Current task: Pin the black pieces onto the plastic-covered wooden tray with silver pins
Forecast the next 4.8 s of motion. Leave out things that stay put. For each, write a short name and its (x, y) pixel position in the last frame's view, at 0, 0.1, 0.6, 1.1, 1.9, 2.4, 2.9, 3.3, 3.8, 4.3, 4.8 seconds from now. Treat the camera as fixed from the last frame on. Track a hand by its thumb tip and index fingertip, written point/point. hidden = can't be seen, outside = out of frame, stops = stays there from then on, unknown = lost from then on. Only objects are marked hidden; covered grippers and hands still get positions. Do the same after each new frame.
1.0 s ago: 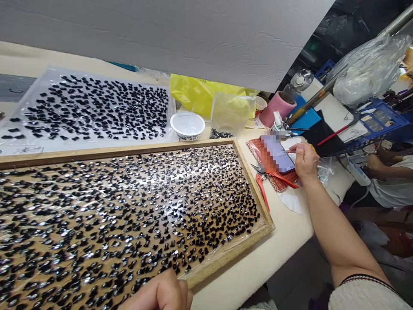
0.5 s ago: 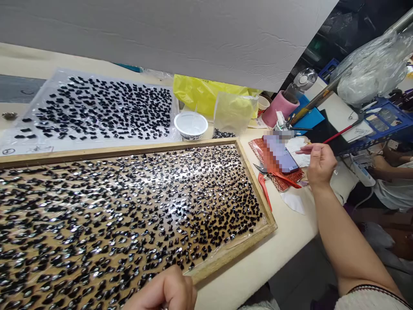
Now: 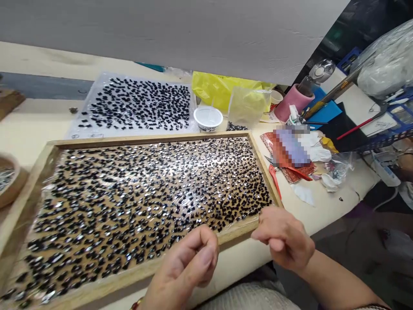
bunch of silver pins: hidden hidden (204, 278) (214, 288) (204, 269) (204, 266) (205, 263) (211, 264) (218, 266) hidden hidden
left hand: (210, 248)/(208, 277) (214, 250)/(212, 274) (229, 271)/(218, 283) (251, 290)/(234, 295) (212, 232)/(217, 253) (218, 245)/(230, 269) (228, 253)/(222, 271) (228, 247)/(224, 284) (245, 259)/(232, 277) (242, 248)/(231, 284) (233, 240)/(227, 277)
right hand: (279, 241)/(258, 233) (262, 274)/(239, 258) (236, 301)/(228, 279) (248, 296)/(244, 288) (253, 193)/(253, 196) (250, 192)/(249, 195) (250, 195)/(251, 195) (235, 263)/(232, 252) (246, 266)/(242, 263) (262, 211)/(263, 215) (267, 183)/(265, 185)

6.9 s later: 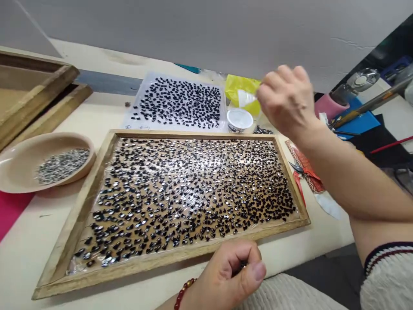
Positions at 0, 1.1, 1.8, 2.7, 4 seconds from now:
clear plastic glue cone: (246, 97) (338, 197) (330, 207) (331, 209) (317, 212)
left hand: (266, 270)/(247, 288) (262, 257)/(245, 278) (260, 254)/(244, 276) (259, 253)/(245, 275) (254, 256)/(242, 279)
right hand: (260, 96)/(262, 105) (324, 192)/(315, 188) (302, 200)/(307, 197) (301, 198)/(308, 197) (293, 194)/(295, 194)

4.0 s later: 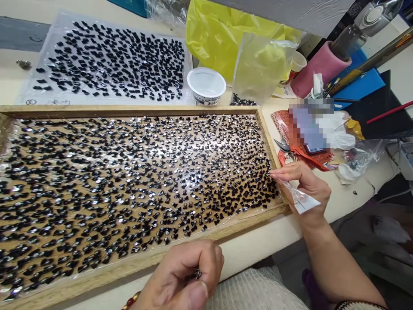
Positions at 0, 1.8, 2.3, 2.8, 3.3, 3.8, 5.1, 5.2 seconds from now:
clear plastic glue cone: (299, 199) (289, 194) (288, 194) (332, 192) (215, 75) (205, 84) (212, 75) (212, 75)
white tissue piece: hidden hidden hidden hidden (307, 198) (307, 198) (310, 182) (312, 178)
right hand: (274, 179)/(275, 179) (270, 171)/(272, 177) (269, 170)/(272, 177) (286, 168)/(296, 165) (203, 36)/(216, 64) (186, 52)/(200, 68) (309, 185)/(316, 179) (313, 180)/(311, 182)

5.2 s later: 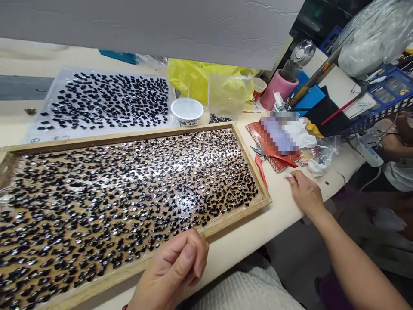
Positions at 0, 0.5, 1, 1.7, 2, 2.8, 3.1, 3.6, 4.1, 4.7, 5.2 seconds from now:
bunch of silver pins: hidden hidden hidden hidden hidden hidden (186, 237) (177, 236) hidden hidden hidden
left hand: (193, 241)/(196, 280) (190, 246)/(194, 286) (203, 223)/(206, 262) (182, 221)/(189, 258) (181, 223)/(189, 260) (176, 226)/(190, 261) (179, 222)/(197, 246) (187, 230)/(194, 240) (160, 223)/(173, 272) (166, 228)/(171, 273) unknown

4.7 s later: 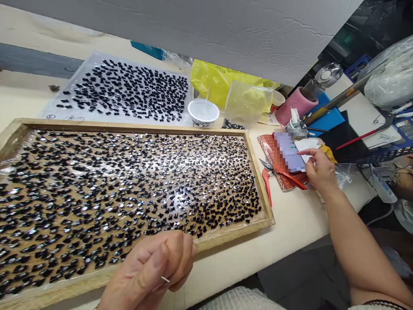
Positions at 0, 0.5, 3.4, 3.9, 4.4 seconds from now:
right hand: (309, 160)/(300, 152) (313, 159)/(303, 153) (320, 154)/(312, 157) (307, 153)/(300, 154) (316, 152)/(311, 149)

